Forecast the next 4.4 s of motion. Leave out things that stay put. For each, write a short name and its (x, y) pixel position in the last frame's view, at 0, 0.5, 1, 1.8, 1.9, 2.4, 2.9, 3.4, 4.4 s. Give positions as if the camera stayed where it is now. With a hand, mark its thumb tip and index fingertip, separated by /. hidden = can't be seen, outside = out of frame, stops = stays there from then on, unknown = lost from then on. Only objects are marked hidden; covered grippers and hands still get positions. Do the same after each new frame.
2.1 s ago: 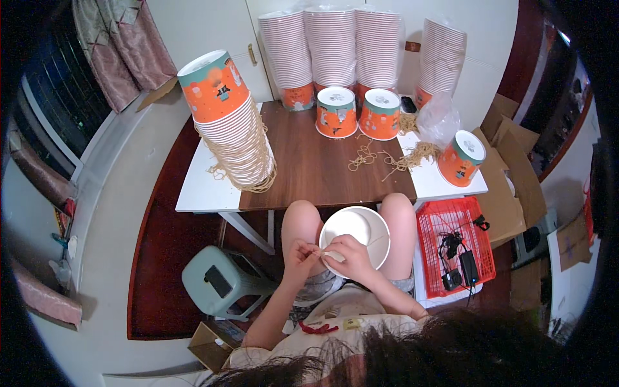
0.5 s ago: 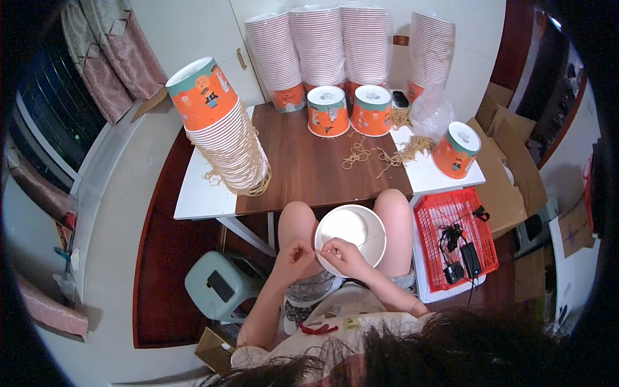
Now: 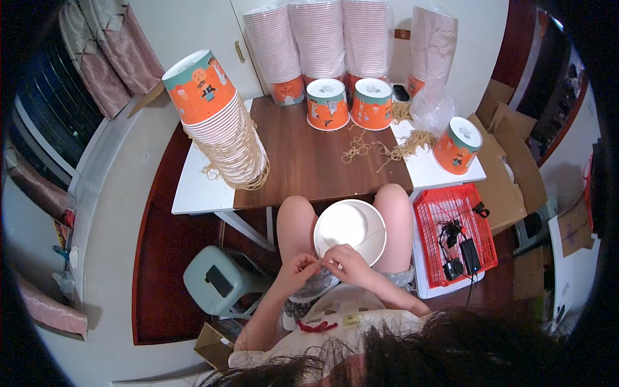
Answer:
piece of tan twine: (321, 262) (322, 269) (327, 270) (330, 279) (331, 282) (333, 284) (332, 286) (317, 286) (317, 292)
left hand: (317, 265)/(319, 263) (317, 276)/(317, 270) (321, 271)/(319, 267) (317, 278)/(318, 273) (321, 285)/(323, 283) (331, 284)/(334, 283) (323, 269)/(320, 272) (315, 264)/(315, 268) (313, 263)/(312, 268)
right hand: (326, 265)/(327, 261) (329, 275)/(328, 269) (333, 276)/(334, 272) (339, 297)/(338, 288) (341, 298)/(339, 290) (344, 298)/(340, 290) (349, 299)/(339, 295) (324, 309)/(320, 299) (318, 313)/(321, 310)

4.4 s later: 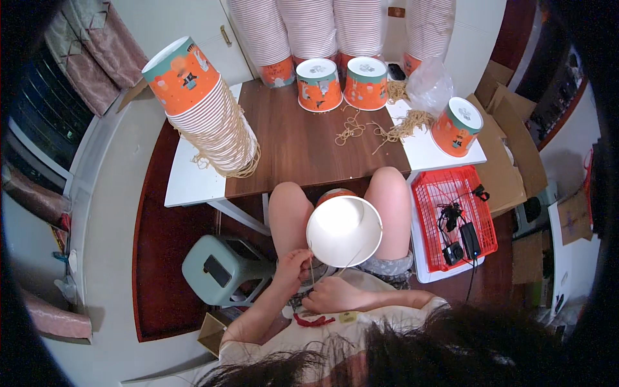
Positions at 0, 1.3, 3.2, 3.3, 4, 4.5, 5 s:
orange Halloween paper bucket: (343, 228) (345, 228) (345, 220) (345, 218) (161, 51) (156, 41) (179, 65)
piece of tan twine: (313, 282) (313, 280) (323, 249) (324, 243) (231, 137) (188, 96) (199, 132)
left hand: (308, 251)/(307, 257) (312, 254)/(309, 255) (313, 219)/(306, 218) (312, 216)/(305, 215) (143, 117)/(141, 124) (144, 81)/(143, 82) (165, 46)/(156, 39)
right hand: (314, 304)/(317, 300) (320, 300)/(317, 295) (343, 275)/(338, 260) (343, 273)/(335, 254) (244, 157)/(239, 148) (197, 108)/(195, 104) (207, 141)/(202, 130)

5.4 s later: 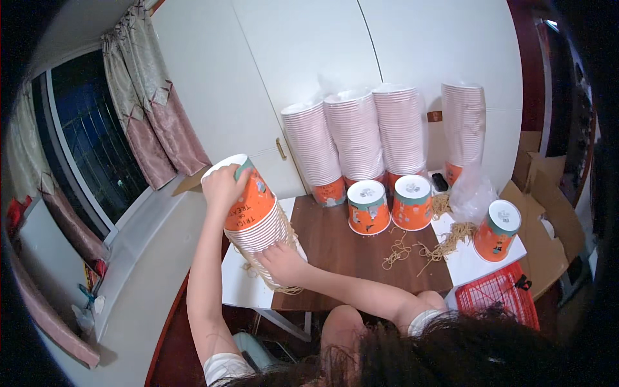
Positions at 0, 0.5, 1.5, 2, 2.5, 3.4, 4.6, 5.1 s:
orange Halloween paper bucket: (368, 207) (368, 207) (365, 227) (359, 287) (378, 308) (376, 337) (374, 332) (392, 334)
left hand: (247, 169)/(237, 171) (326, 196)/(323, 193) (326, 249)/(324, 245) (318, 321)/(319, 321) (341, 339)/(335, 328) (369, 325)/(375, 318) (359, 279)/(357, 277) (355, 297)/(356, 291)
right hand: (270, 269)/(260, 253) (423, 297)/(434, 300) (463, 305)/(472, 312) (437, 276)/(437, 259) (393, 266)/(395, 256) (389, 319)/(387, 315) (392, 311)/(389, 305) (376, 313)/(369, 309)

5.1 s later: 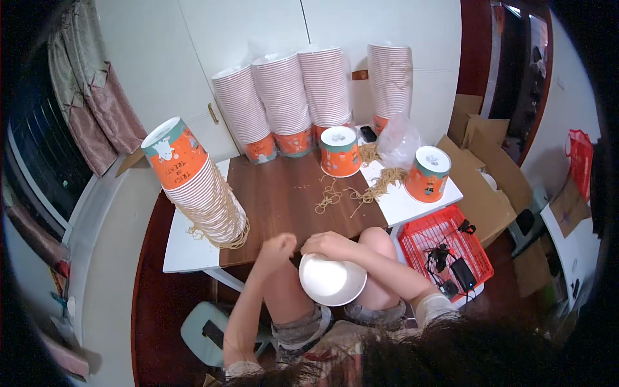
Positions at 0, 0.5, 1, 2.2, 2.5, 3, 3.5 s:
orange Halloween paper bucket: (333, 274) (333, 277) (331, 278) (336, 292) stops
piece of tan twine: (331, 193) (324, 178) (324, 187) (327, 248) (332, 268) stops
left hand: (291, 242)/(291, 237) (302, 273)/(300, 265) (302, 280)/(300, 274) (308, 306)/(301, 289) (306, 310)/(300, 297) (307, 307)/(306, 303) (306, 308)/(303, 305)
right hand: (313, 255)/(305, 252) (318, 186)/(317, 185) (324, 180)/(324, 179) (316, 276)/(312, 272) (317, 300)/(313, 297) (316, 298)/(314, 297) (314, 305)/(312, 301)

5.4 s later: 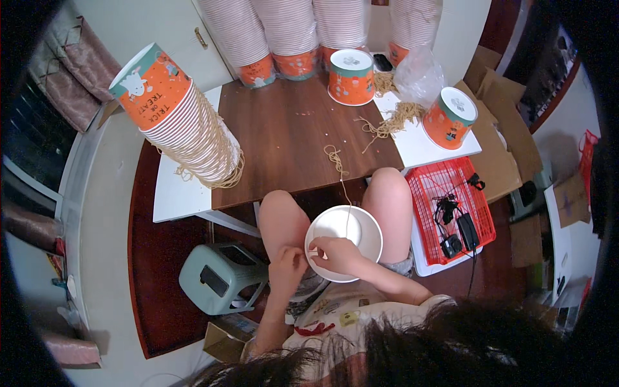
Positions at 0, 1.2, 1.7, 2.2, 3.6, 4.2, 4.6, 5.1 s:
piece of tan twine: (346, 227) (314, 229) (311, 236) (312, 245) stops
left hand: (301, 256)/(299, 251) (312, 241)/(312, 239) (307, 238)/(312, 241) (306, 243)/(308, 244) (299, 248)/(297, 243) (305, 246)/(303, 244) (305, 251)/(299, 250) (304, 249)/(297, 247)
right hand: (314, 255)/(314, 248) (314, 219)/(306, 209) (316, 243)/(315, 237) (314, 274)/(314, 270) (312, 245)/(313, 244) (312, 246)/(313, 243) (315, 250)/(314, 244) (316, 253)/(315, 248)

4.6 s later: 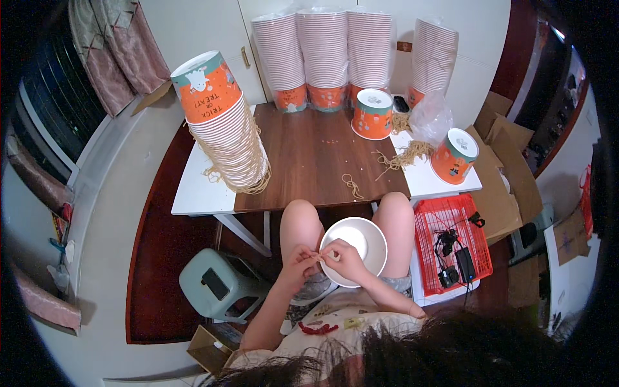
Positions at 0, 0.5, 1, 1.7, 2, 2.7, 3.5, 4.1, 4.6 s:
piece of tan twine: (319, 255) (319, 254) (318, 253) (319, 252) (320, 255) (323, 254) (324, 253) (327, 256) (323, 294)
left hand: (315, 258)/(310, 256) (315, 255)/(309, 253) (316, 249)/(306, 247) (307, 249)/(306, 243) (319, 261)/(319, 257) (319, 256)/(320, 257) (319, 255)/(318, 252) (316, 256)/(314, 256) (310, 294)/(313, 294)
right hand: (325, 258)/(325, 252) (326, 259)/(326, 254) (325, 258)/(325, 255) (325, 256)/(325, 254) (327, 257)/(325, 254) (329, 254)/(328, 254) (328, 255)/(328, 254) (340, 259)/(341, 259) (336, 313)/(333, 307)

